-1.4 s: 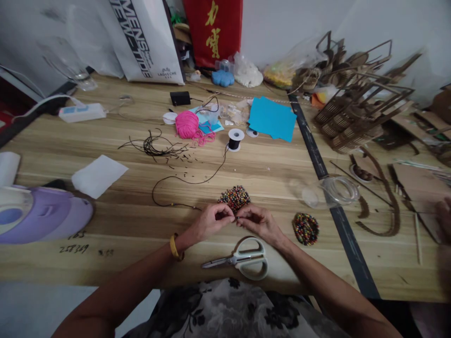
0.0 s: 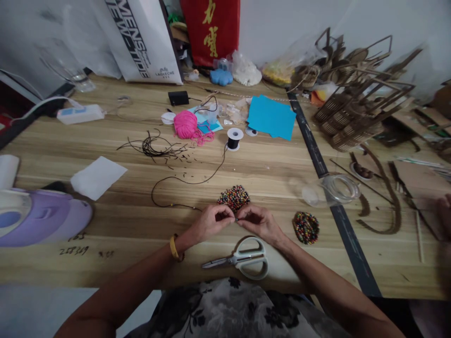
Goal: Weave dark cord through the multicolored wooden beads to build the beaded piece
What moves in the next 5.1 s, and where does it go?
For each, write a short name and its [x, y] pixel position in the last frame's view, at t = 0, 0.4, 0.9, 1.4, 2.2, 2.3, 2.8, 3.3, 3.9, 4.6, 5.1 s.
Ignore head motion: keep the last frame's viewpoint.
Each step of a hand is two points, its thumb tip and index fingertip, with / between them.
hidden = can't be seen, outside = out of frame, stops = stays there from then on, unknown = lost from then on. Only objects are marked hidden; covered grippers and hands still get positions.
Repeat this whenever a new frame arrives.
left hand: [233, 221]/[234, 222] [233, 220]/[234, 222] [236, 224]/[238, 216] [231, 216]/[231, 219] [231, 210]/[229, 210] [232, 212]/[231, 211] [232, 216]/[231, 220] stops
right hand: [238, 222]/[239, 221] [239, 221]/[239, 222] [242, 223]/[238, 224] [257, 208]/[253, 207] [251, 209]/[249, 211] [252, 210]/[249, 212] [250, 212]/[247, 214] [248, 212]/[242, 213] [246, 211]/[241, 212] [240, 216]/[238, 214] [239, 218]/[237, 216]

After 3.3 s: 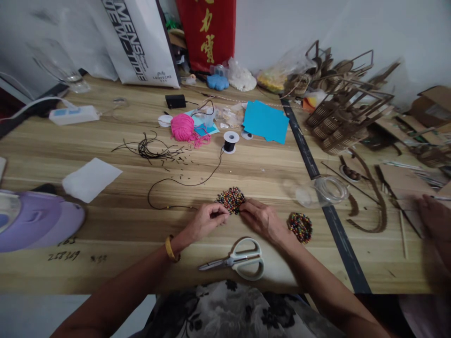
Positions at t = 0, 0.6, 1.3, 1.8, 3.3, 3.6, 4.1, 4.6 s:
right hand: [244, 213]/[239, 214] [242, 212]/[238, 213] [237, 217]/[235, 215] [235, 219]/[234, 217] [234, 222]/[233, 220] stops

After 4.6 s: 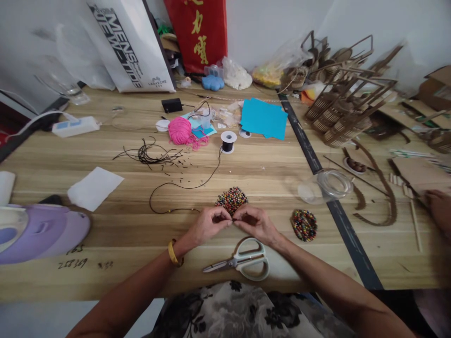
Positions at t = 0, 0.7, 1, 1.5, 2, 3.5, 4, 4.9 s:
left hand: [232, 223]/[231, 225] [233, 224]/[235, 219] [228, 222]/[230, 223] [195, 208]/[203, 204] [223, 221]/[229, 216] [200, 202]/[199, 205] [214, 213]/[214, 219] [220, 210]/[220, 212]
right hand: [235, 223]/[234, 223] [239, 223]/[234, 224] [242, 221]/[238, 222] [240, 222]/[237, 223] [239, 226]/[235, 225] [244, 217]/[250, 214] [234, 220]/[244, 217] [238, 215]/[244, 212]

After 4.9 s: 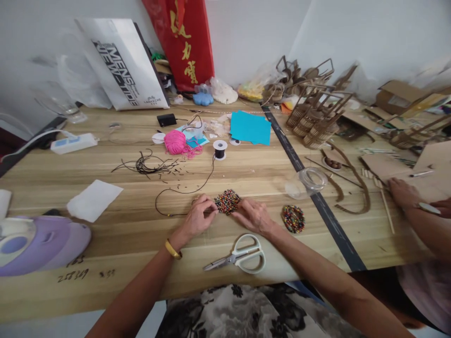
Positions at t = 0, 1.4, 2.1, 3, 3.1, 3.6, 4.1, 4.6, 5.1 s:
long dark cord: [159, 211] [164, 206] [169, 201] [167, 207] [169, 207] [160, 216] stops
left hand: [216, 211]/[217, 213] [228, 207]/[230, 209] [222, 198]/[223, 203] [110, 184]/[115, 188] [115, 194]/[117, 199] [218, 207]/[215, 213] [215, 200]/[214, 206] [224, 202]/[228, 191] [219, 195]/[223, 200]
right hand: [234, 214]/[239, 211] [224, 210]/[221, 188] [220, 215]/[223, 185] [221, 215]/[222, 187] [221, 216]/[221, 187] [237, 191]/[229, 182] [245, 182]/[233, 182] [230, 197]/[225, 183] [232, 196]/[225, 185]

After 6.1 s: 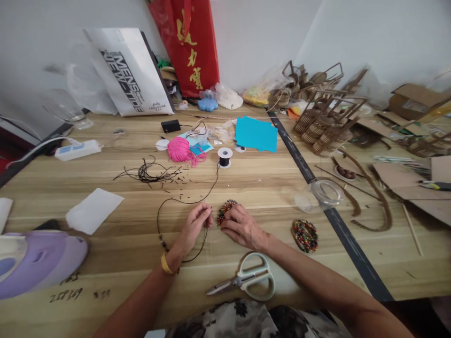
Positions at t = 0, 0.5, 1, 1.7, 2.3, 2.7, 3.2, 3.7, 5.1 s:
left hand: [214, 210]/[211, 215] [215, 212]/[212, 218] [214, 212]/[212, 218] [214, 212]/[212, 219] [214, 213]/[212, 218] [220, 219]/[217, 223] [223, 225]/[223, 229] stops

